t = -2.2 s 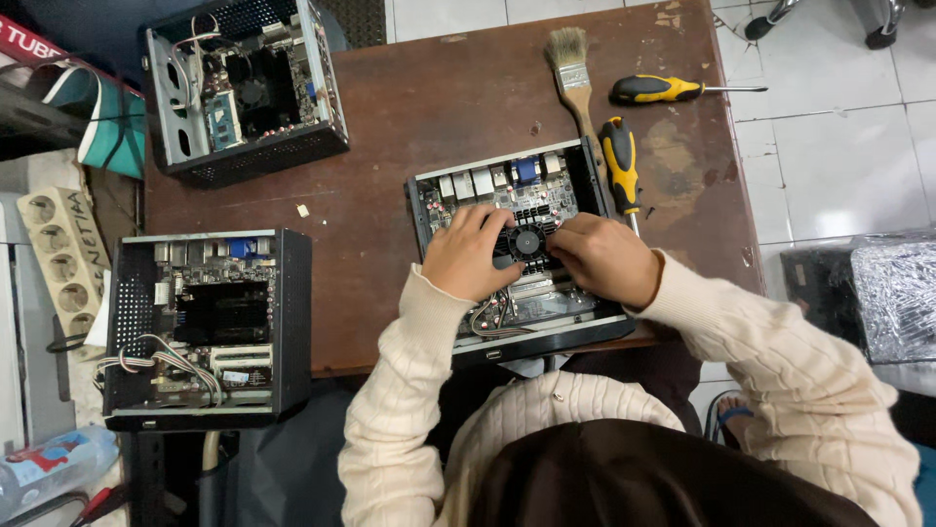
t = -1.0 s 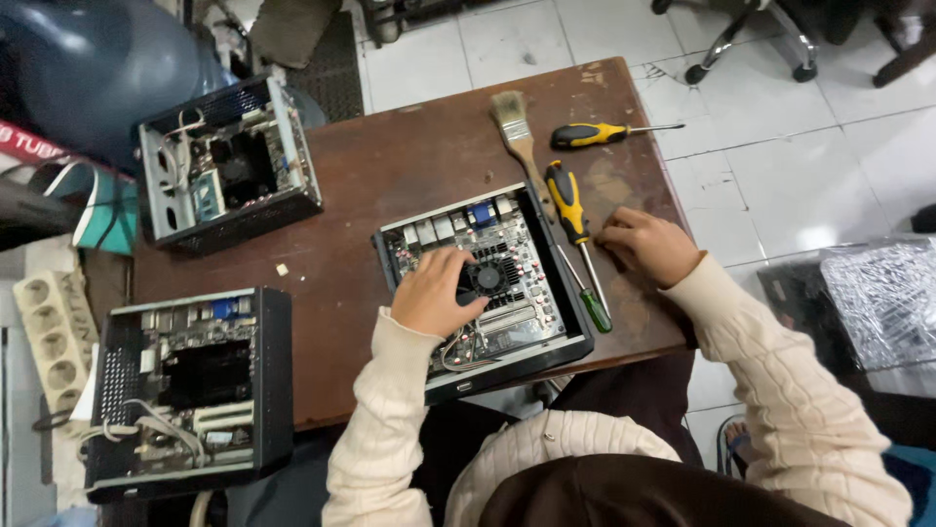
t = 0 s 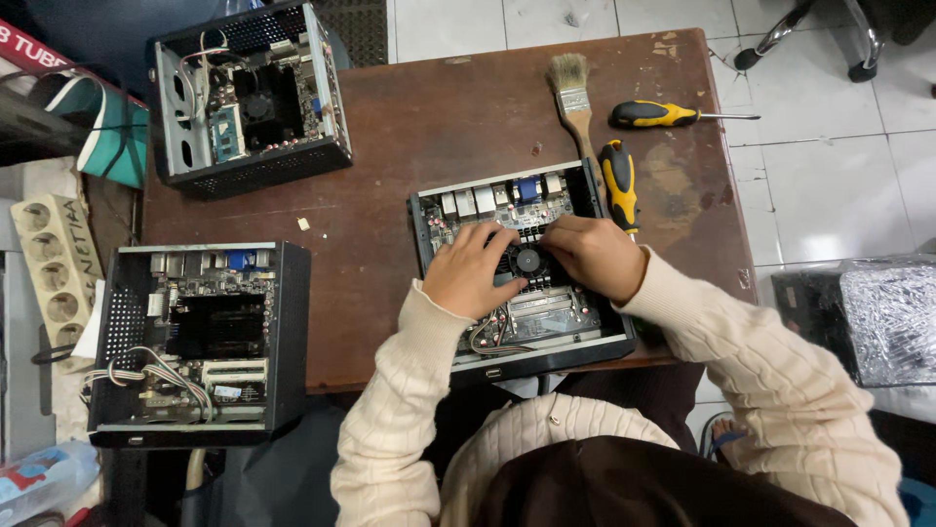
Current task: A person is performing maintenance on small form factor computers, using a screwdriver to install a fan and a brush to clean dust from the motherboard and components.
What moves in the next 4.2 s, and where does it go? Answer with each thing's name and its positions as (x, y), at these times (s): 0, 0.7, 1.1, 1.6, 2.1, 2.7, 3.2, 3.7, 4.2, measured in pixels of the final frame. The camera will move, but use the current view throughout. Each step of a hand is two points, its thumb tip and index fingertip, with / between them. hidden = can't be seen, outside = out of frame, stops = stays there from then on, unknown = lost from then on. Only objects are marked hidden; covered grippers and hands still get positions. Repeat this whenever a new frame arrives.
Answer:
right hand: (549, 244)/(544, 246) (556, 258)/(541, 246) (690, 218)/(683, 205) (654, 219)/(646, 209) (541, 263)/(545, 262) (521, 275)/(524, 277) (515, 279)/(523, 282) (530, 298)/(517, 286) (560, 317)/(524, 284)

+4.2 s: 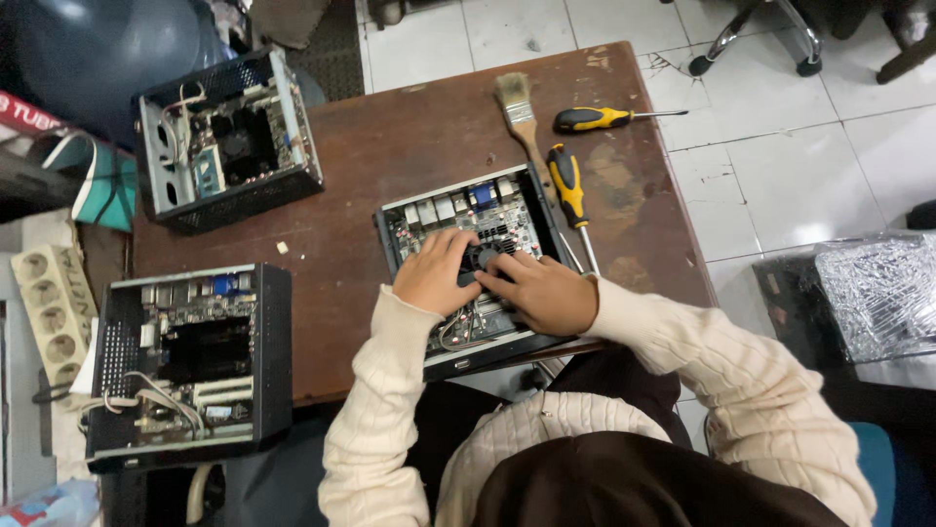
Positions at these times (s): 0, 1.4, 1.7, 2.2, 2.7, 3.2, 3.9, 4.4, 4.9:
green-handled screwdriver: (572, 255) (629, 293) (738, 162) (515, 125) (521, 112) (507, 125) (488, 176) (472, 216) (512, 181)
right hand: (519, 306)/(483, 279) (622, 301)/(630, 282) (743, 158)/(734, 150) (502, 118)/(503, 96) (506, 111)/(508, 98) (491, 133)/(489, 96) (465, 216)/(458, 174) (464, 223)/(452, 205) (467, 193)/(503, 159)

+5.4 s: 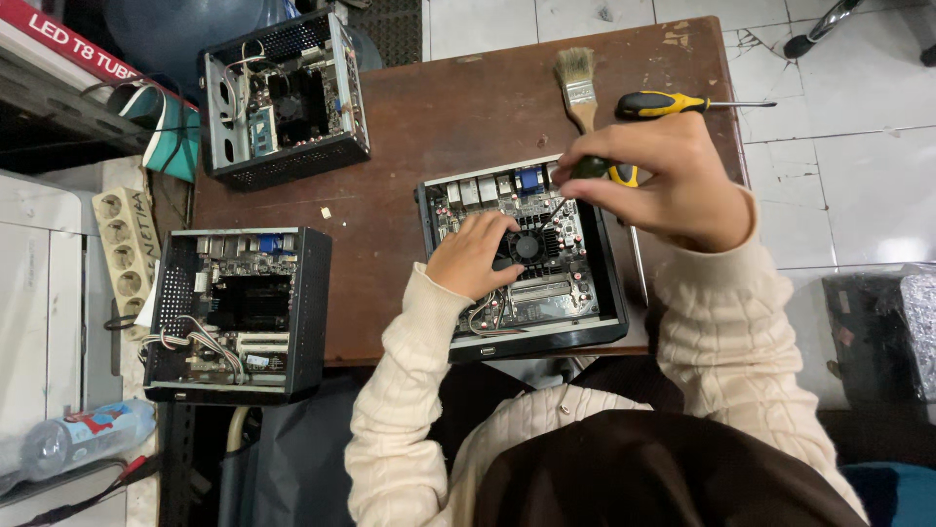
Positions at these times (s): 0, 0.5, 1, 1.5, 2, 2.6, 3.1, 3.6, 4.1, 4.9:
green-handled screwdriver: (581, 179) (545, 194) (560, 176) (542, 191) (554, 184) (531, 178) (549, 164) (543, 199) (547, 203) (566, 179)
left hand: (518, 271)/(514, 232) (518, 270)/(516, 229) (533, 263)/(517, 211) (555, 204)/(552, 213) (551, 208)/(545, 220) (543, 203)/(536, 219) (558, 243)/(545, 202) (548, 215)/(542, 220) (546, 219)/(548, 222) (522, 275)/(514, 223)
right hand: (556, 186)/(554, 162) (553, 190)/(517, 175) (515, 173)/(577, 186) (537, 204)/(495, 169) (517, 173)/(549, 176) (523, 189)/(525, 160) (522, 162)/(534, 118) (534, 206)/(513, 188) (534, 218)/(501, 173) (553, 183)/(572, 152)

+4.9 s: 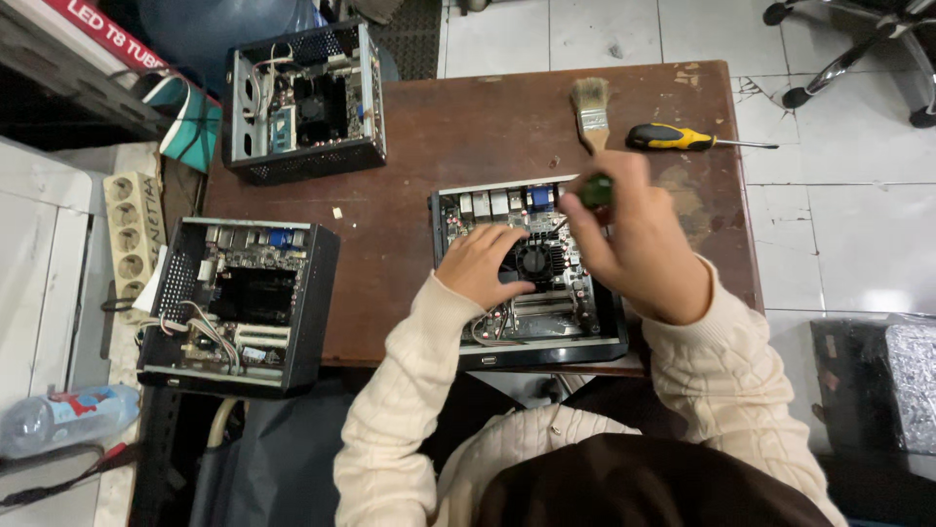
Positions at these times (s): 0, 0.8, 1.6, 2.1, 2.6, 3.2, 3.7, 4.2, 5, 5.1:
green-handled screwdriver: (588, 198) (568, 187) (569, 187) (574, 185) (547, 199) (521, 199) (515, 206) (527, 214) (519, 222) (519, 214)
left hand: (529, 290)/(525, 238) (526, 286)/(519, 246) (525, 286)/(519, 249) (526, 286)/(519, 249) (526, 287)/(519, 248) (526, 285)/(518, 247) (532, 285)/(518, 239) (531, 269)/(526, 233) (526, 245)/(527, 240) (525, 243)/(530, 236)
right hand: (575, 200)/(596, 172) (557, 185)/(577, 164) (553, 185)/(574, 165) (557, 181)/(575, 161) (549, 205)/(541, 164) (486, 189)/(540, 197) (485, 196)/(529, 198) (530, 214)/(538, 199) (524, 229)/(502, 218) (519, 224)/(505, 204)

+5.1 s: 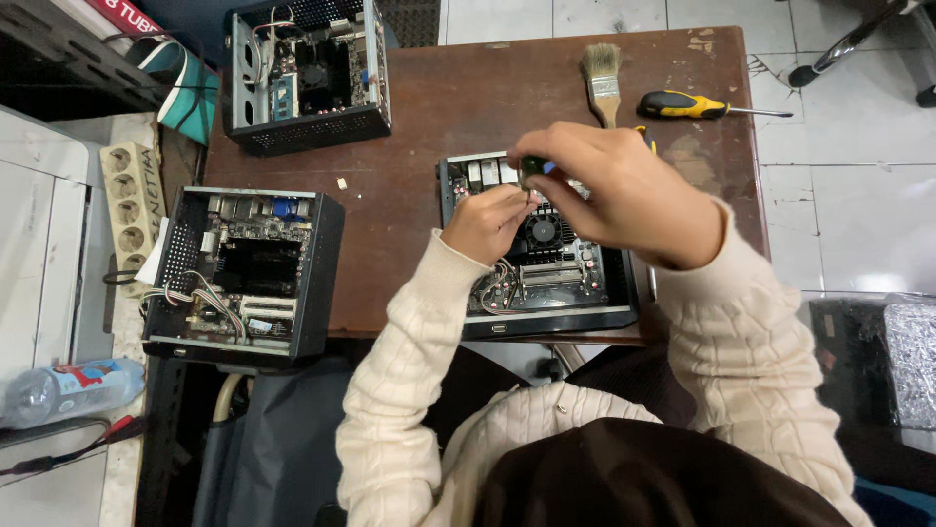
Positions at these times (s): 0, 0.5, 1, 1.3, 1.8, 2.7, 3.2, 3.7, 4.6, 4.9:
green-handled screwdriver: (531, 173) (557, 174) (560, 217) (703, 221) (691, 206) (598, 214) (597, 179) (617, 188) (572, 206) (580, 188)
left hand: (535, 207)/(539, 199) (541, 206)/(545, 203) (539, 223)/(539, 219) (544, 256)/(552, 198) (541, 253)/(543, 214) (539, 252)/(542, 214) (580, 221)/(583, 211) (584, 224)/(590, 224) (570, 228)/(567, 235) (570, 227)/(573, 230)
right hand: (535, 176)/(521, 155) (542, 185)/(515, 129) (526, 212)/(544, 205) (736, 220)/(717, 197) (721, 192)/(704, 186) (612, 217)/(586, 172) (569, 165)/(608, 159) (585, 189)/(619, 181) (576, 208)/(542, 185) (547, 189)/(590, 172)

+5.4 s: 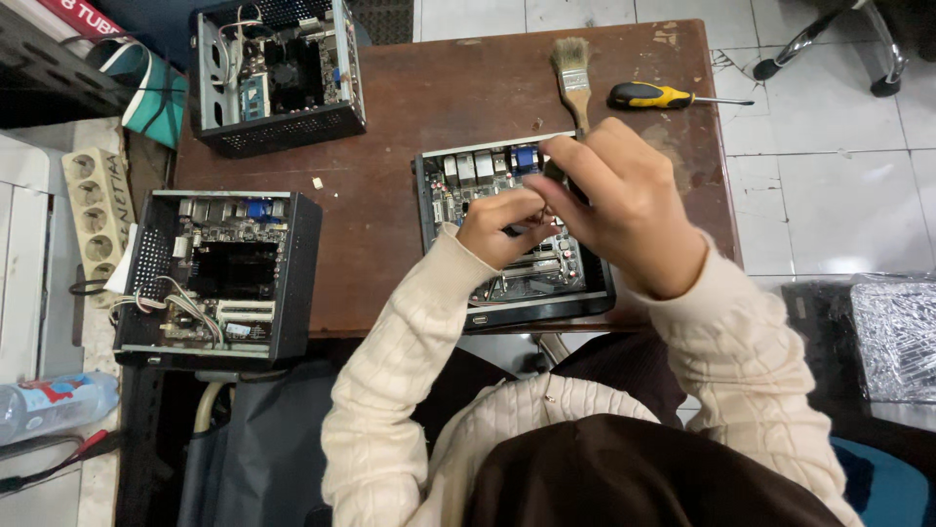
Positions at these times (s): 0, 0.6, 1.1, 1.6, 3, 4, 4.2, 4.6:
green-handled screwdriver: (554, 177) (546, 176) (560, 192) (639, 195) (592, 183) (500, 184) (525, 170) (521, 195)
left hand: (558, 222)/(554, 218) (550, 215)/(542, 220) (550, 222)/(551, 219) (490, 223)/(506, 213) (481, 236)/(504, 234) (522, 220)/(525, 221) (523, 218)/(521, 224) (521, 227)/(519, 227)
right hand: (540, 173)/(547, 156) (525, 185)/(531, 163) (559, 199)/(534, 176) (624, 191)/(632, 165) (560, 172)/(580, 144) (509, 191)/(483, 163) (502, 179)/(535, 151) (501, 205)/(505, 186)

